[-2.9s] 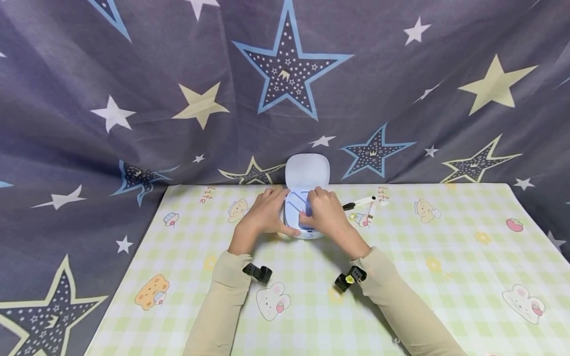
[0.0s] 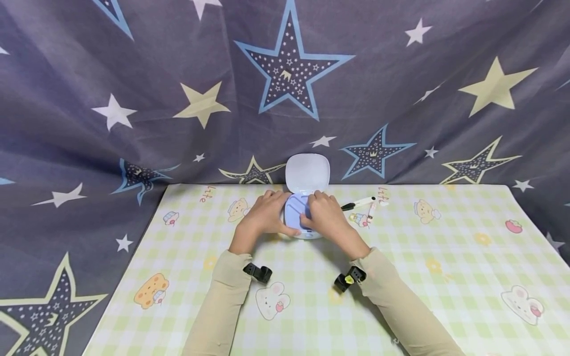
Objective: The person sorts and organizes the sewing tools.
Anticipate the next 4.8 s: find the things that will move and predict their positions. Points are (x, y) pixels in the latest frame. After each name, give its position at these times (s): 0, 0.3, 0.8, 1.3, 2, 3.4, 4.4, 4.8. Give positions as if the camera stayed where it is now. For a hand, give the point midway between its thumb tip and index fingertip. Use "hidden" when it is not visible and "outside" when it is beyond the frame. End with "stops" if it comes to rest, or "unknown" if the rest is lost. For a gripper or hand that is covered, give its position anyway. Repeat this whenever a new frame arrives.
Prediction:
right hand: (299, 211) (299, 210) (299, 211) (298, 211) (316, 178) (353, 197) (350, 202) (351, 203)

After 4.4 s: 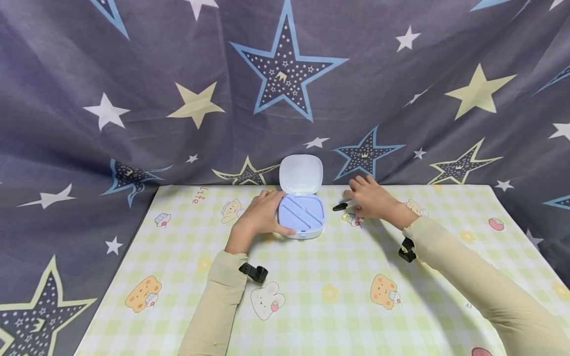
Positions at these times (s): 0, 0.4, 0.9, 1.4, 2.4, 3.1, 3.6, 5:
white thread snips with black cap: (346, 205) (347, 205) (346, 205) (346, 204) (347, 197) (348, 194) (333, 196) (307, 205)
right hand: (342, 203) (343, 203) (345, 203) (343, 203) (346, 198) (342, 194) (327, 197) (303, 210)

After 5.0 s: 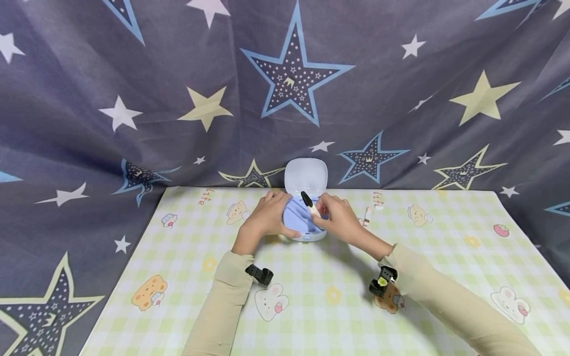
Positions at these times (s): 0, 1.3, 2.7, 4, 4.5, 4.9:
white thread snips with black cap: (313, 208) (303, 212) stops

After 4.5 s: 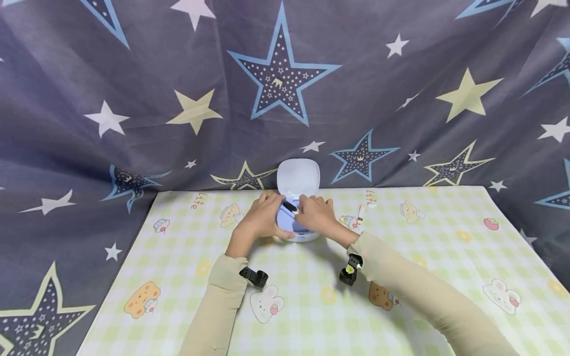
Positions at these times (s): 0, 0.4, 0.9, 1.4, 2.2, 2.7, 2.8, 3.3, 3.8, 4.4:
right hand: (292, 214) (294, 214) (295, 215) (293, 216) (297, 212) (329, 194) (336, 193) (358, 200) (353, 209) (353, 208)

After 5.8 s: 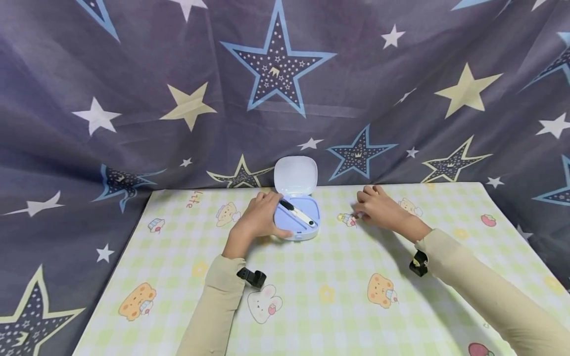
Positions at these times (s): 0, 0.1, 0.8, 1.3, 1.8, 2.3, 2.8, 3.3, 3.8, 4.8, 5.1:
small white seam ripper with red tip: (356, 215) (356, 214) (355, 214) (357, 210) (345, 199) (323, 191) (310, 191) (308, 200) stops
right hand: (352, 212) (351, 213) (355, 213) (355, 211) (336, 201) (315, 195) (304, 195) (301, 202) stops

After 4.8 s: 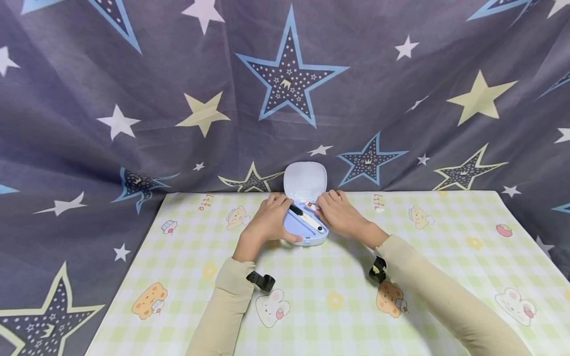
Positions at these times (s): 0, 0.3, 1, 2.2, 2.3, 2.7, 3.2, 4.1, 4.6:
right hand: (310, 209) (311, 209) (310, 209) (311, 209) (310, 207) (336, 193) (368, 203) (374, 211) (378, 212)

